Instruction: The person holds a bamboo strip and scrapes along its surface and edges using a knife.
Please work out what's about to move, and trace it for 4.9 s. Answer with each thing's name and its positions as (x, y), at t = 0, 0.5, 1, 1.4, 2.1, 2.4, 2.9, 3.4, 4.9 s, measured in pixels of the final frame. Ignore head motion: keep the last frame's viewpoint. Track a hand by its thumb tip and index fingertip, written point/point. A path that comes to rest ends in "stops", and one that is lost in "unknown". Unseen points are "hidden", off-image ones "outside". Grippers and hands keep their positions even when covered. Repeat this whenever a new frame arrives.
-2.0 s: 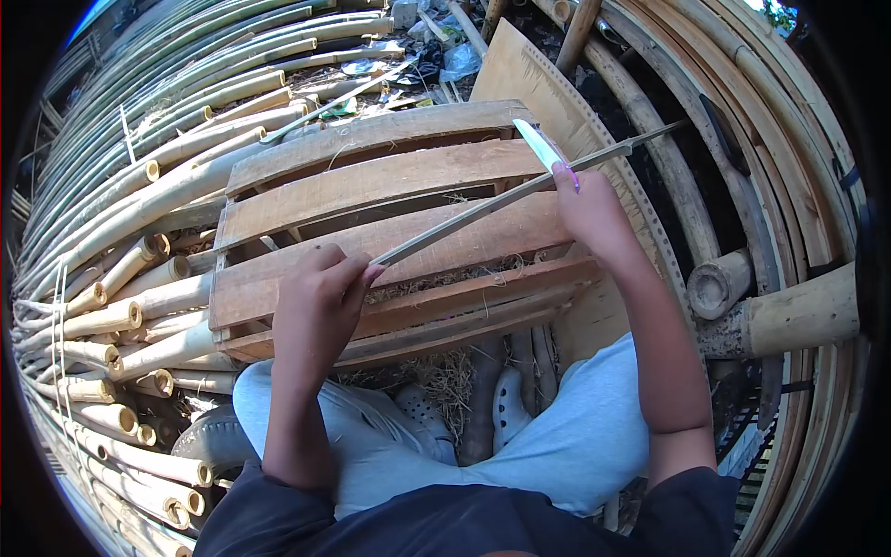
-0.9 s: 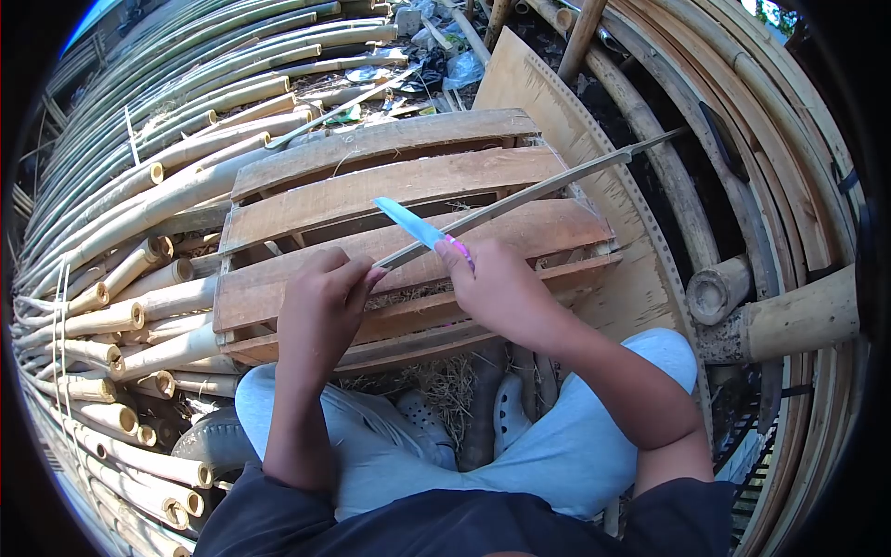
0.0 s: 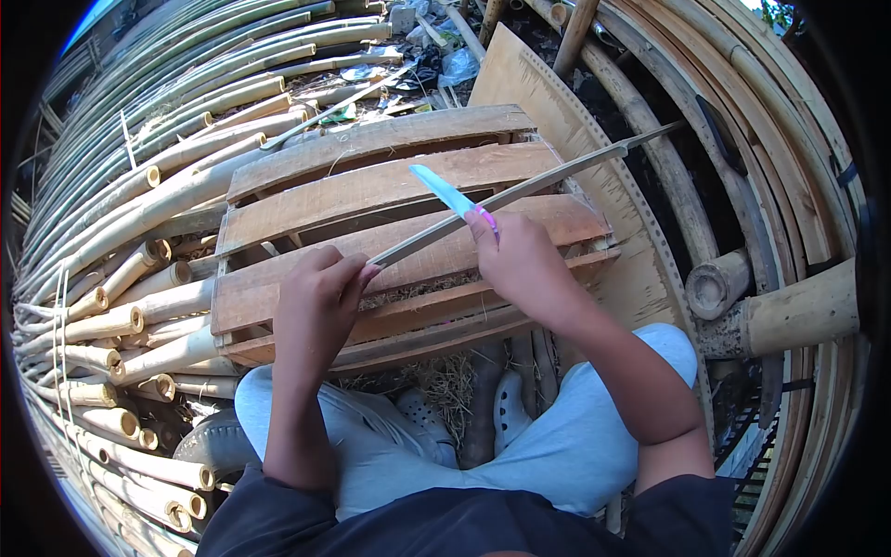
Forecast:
knife with pink handle: (462, 205) (490, 185) (480, 192) (533, 170) (542, 168) (526, 174) (526, 178) (484, 192) (536, 170)
left hand: (371, 270)/(362, 262) (372, 269)/(361, 265) (366, 271)/(359, 262) (347, 294)/(359, 263) (369, 278)/(372, 270) (382, 279)/(382, 272) (373, 271)/(376, 264) (368, 262)/(369, 257) (363, 268)/(361, 266)
right hand: (472, 217)/(491, 247) (498, 195)/(513, 220) (490, 205)/(506, 233) (541, 179)/(553, 206) (554, 173)/(558, 208) (545, 176)/(549, 208) (531, 185)/(538, 224) (496, 200)/(510, 235) (538, 175)/(541, 221)

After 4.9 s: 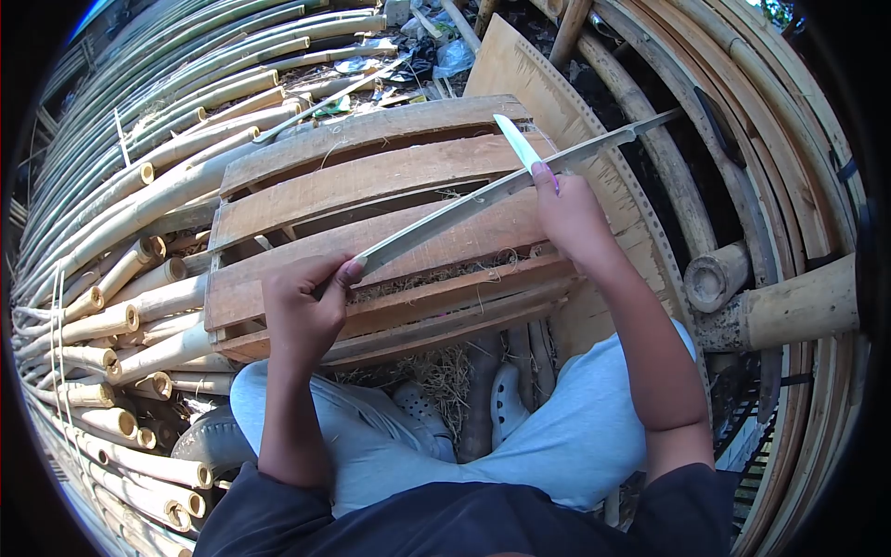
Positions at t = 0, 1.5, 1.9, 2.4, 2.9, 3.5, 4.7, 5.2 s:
knife with pink handle: (532, 160) (493, 174) (490, 176) (536, 155) (524, 159) (430, 218) (475, 194) (509, 168)
right hand: (534, 165)/(538, 211) (493, 185)/(510, 225) (498, 182)/(512, 223) (529, 164)/(540, 203) (527, 166)/(539, 206) (444, 233)/(462, 259) (483, 198)/(499, 238) (520, 173)/(532, 207)

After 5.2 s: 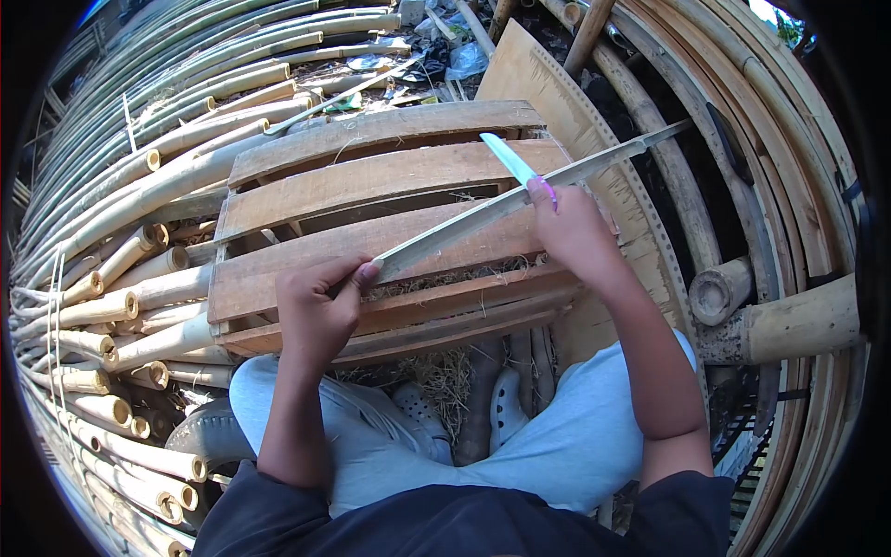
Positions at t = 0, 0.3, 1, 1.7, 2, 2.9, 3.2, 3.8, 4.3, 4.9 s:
thin bamboo strip: (515, 199) (515, 198) (511, 201) (512, 211) (510, 227) (523, 200) (521, 189) (546, 190) (540, 184) (535, 197)
knife with pink handle: (525, 174) (483, 198) (515, 183) (499, 204) (511, 200) (553, 192) (561, 189) (565, 172) (570, 152) (536, 173)
left hand: (370, 267)/(369, 257) (366, 268)/(365, 259) (369, 268)/(366, 259) (370, 266)/(374, 266) (380, 313)/(394, 292) (385, 284)/(398, 259) (422, 246)/(436, 217) (413, 265)/(425, 240) (411, 262)/(422, 235) (409, 269)/(427, 243)
right hand: (536, 180)/(545, 213) (489, 213)/(505, 244) (523, 195)/(530, 223) (509, 216)/(522, 240) (524, 215)/(536, 237) (576, 219)/(575, 241) (578, 216)/(571, 235) (581, 175)/(586, 191) (581, 153)/(596, 185) (554, 171)/(572, 206)

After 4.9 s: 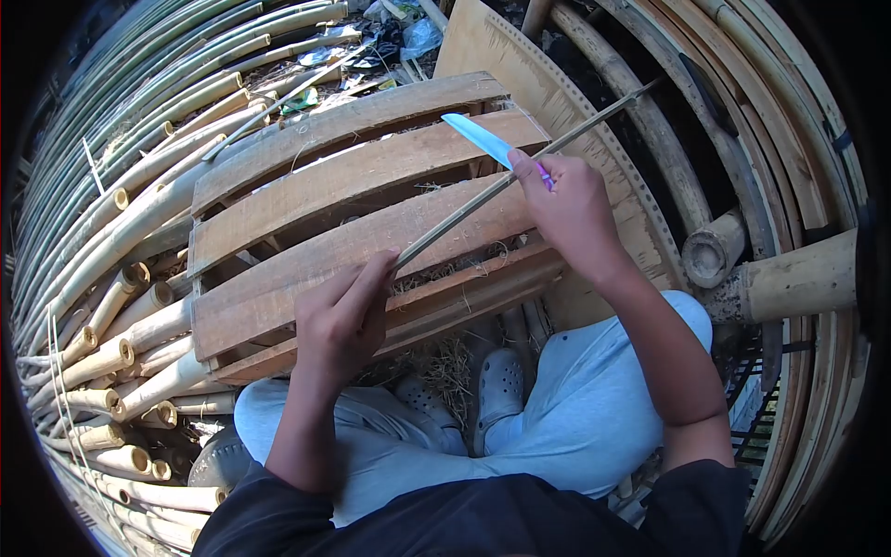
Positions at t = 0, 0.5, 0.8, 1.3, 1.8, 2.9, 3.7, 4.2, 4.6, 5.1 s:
knife with pink handle: (503, 152) (536, 133) (517, 140) (482, 172) (480, 168) (505, 153) (509, 155) (523, 149) (526, 155) (478, 173)
left hand: (380, 278)/(393, 250) (382, 275)/(389, 250) (373, 272)/(386, 243) (384, 275)/(392, 251) (374, 303)/(383, 246) (386, 300)/(398, 254) (377, 283)/(390, 250) stops
right hand: (522, 148)/(546, 182) (547, 133)/(564, 175) (520, 144)/(541, 183) (492, 172)/(519, 207) (490, 173)/(514, 202) (517, 163)/(529, 190) (516, 170)/(530, 200) (532, 159)/(546, 191) (524, 171)/(534, 203) (486, 192)/(502, 225)

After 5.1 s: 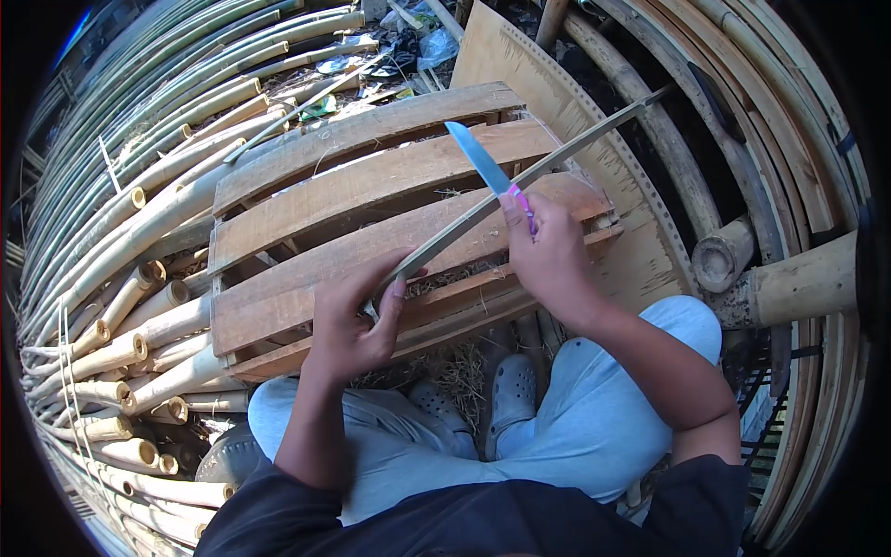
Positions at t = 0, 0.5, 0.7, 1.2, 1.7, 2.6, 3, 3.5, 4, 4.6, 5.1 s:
knife with pink handle: (497, 180) (443, 222) (501, 178) (580, 263) (458, 269) (591, 199) (507, 244) (558, 236) (591, 259) (579, 268) (592, 252)
right hand: (504, 198)/(518, 229) (465, 229)/(485, 255) (509, 195)/(520, 226) (604, 252)/(628, 278) (498, 290)/(497, 287) (601, 215)/(591, 191) (543, 280)/(516, 242) (597, 261)/(593, 249) (633, 271)/(624, 257) (623, 282)/(612, 267) (637, 265)/(624, 251)

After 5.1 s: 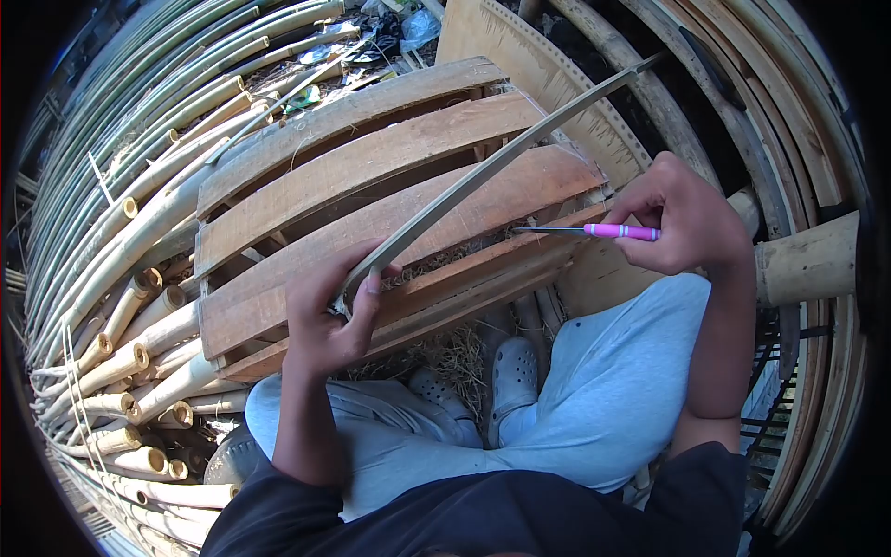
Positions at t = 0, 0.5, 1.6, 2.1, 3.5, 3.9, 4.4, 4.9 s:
knife with pink handle: (582, 230) (605, 223) (588, 221) (589, 224) (604, 213) (609, 206) (614, 229) (585, 228)
right hand: (633, 244)/(619, 227) (653, 238)/(643, 223) (634, 235)/(625, 222) (637, 236)/(627, 220) (648, 224)/(642, 211) (656, 217)/(653, 201) (643, 225)/(653, 229) (614, 223)/(627, 231)

